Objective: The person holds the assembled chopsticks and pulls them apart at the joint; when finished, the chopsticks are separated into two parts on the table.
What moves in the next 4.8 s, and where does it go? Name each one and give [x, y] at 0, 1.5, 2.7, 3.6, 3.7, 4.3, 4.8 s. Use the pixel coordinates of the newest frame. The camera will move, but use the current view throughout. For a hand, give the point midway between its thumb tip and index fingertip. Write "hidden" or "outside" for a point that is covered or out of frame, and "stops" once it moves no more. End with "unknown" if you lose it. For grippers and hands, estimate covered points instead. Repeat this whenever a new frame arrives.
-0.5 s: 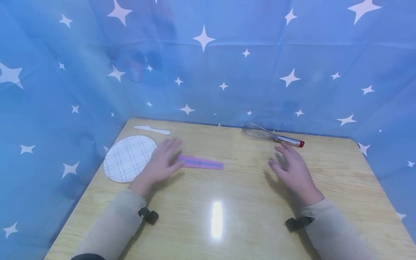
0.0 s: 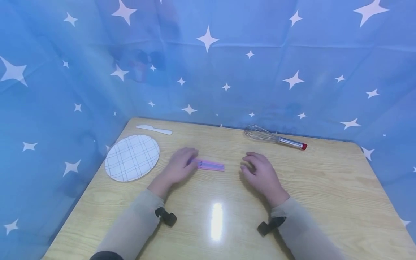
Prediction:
pink chopstick handle half: hidden [198, 159] [202, 157] [219, 158] [223, 158] [241, 161] [250, 163]
pink chopstick tip half: [213, 163] [214, 163] [220, 159] [238, 159] [242, 160] [260, 164] [268, 166]
left hand: [203, 156] [204, 159] [206, 158] [221, 158] [225, 159] [244, 162] [253, 164]
right hand: [248, 163] [227, 166] [231, 161] [249, 160] [253, 161] [269, 165] [280, 168]

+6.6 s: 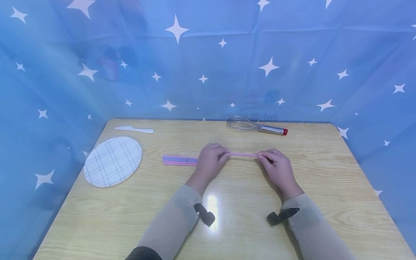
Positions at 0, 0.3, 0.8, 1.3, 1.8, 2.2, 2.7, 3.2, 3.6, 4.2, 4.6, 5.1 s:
left hand: [237, 154] [236, 154] [235, 153] [234, 153] [234, 154] [234, 153] [233, 151] [236, 151] [236, 150] [231, 150] [222, 149] [200, 149]
right hand: [263, 156] [265, 155] [270, 153] [268, 155] [269, 156] [269, 156] [270, 155] [267, 154] [261, 151] [250, 151] [239, 151] [220, 153]

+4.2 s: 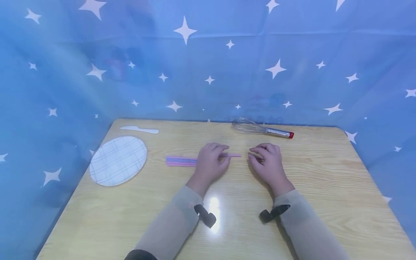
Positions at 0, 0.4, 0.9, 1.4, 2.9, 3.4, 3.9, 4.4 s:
pink chopstick handle half: [178, 157] [178, 157] [182, 158] [186, 158] [186, 158] [186, 158] [186, 156] [190, 155]
pink chopstick tip half: hidden hidden [206, 161] [197, 160] [197, 160] [197, 159] [196, 157] [202, 155]
left hand: [236, 152] [227, 150] [205, 150] [189, 153] [191, 158] [191, 158] [191, 156] [194, 155]
right hand: [256, 153] [244, 153] [225, 154] [206, 159] [207, 160] [205, 159] [204, 157] [210, 155]

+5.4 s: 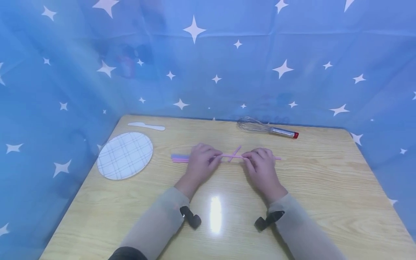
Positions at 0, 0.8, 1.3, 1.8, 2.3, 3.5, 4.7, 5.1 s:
pink chopstick handle half: [235, 153] [235, 153] [235, 153] [235, 153] [235, 153] [241, 148] [244, 151] [245, 151]
pink chopstick handle half: [224, 155] [241, 156] [240, 155] [240, 155] [241, 157] [242, 155] stops
pink chopstick tip half: [240, 157] [257, 158] [259, 156] [261, 156] [266, 156] stops
left hand: [228, 156] [245, 157] [242, 156] [243, 157] [244, 158] [244, 154] stops
right hand: [249, 158] [265, 160] [267, 159] [268, 158] [273, 161] stops

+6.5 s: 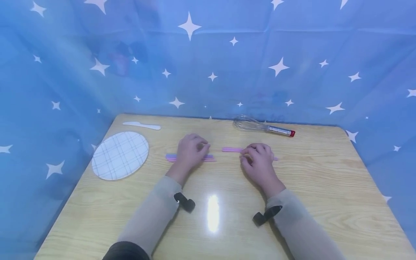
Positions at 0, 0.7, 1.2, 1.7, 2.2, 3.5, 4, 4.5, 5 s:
blue chopstick handle half: [172, 155] [172, 155] [176, 156] [175, 155] [174, 154] [181, 157] [198, 155] [216, 158] [230, 160]
blue chopstick tip half: [209, 156] [209, 156] [189, 156] [189, 156] [189, 156] [196, 159] [213, 157] [231, 159] [246, 162]
left hand: [213, 144] [188, 155] [190, 157] [189, 156] [189, 156] [195, 157] [209, 155] [225, 157] [237, 159]
right hand: [246, 157] [217, 159] [203, 156] [204, 157] [203, 158] [211, 159] [226, 158] [243, 160] [256, 162]

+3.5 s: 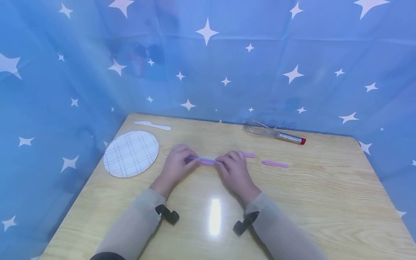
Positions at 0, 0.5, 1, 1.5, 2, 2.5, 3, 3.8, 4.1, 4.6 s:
blue chopstick handle half: [196, 159] [214, 159] [232, 162] [247, 166] [253, 165] [256, 168] [257, 169] [254, 165] [256, 162] [259, 160]
blue chopstick tip half: [212, 162] [227, 160] [243, 163] [256, 165] [263, 166] [262, 168] [260, 168] [271, 169] stops
left hand: [204, 160] [219, 158] [234, 161] [247, 164] [254, 165] [254, 166] [254, 166] [252, 163] [254, 160] [255, 158]
right hand: [220, 162] [236, 162] [253, 164] [266, 167] [273, 168] [269, 169] [269, 171] [281, 170] stops

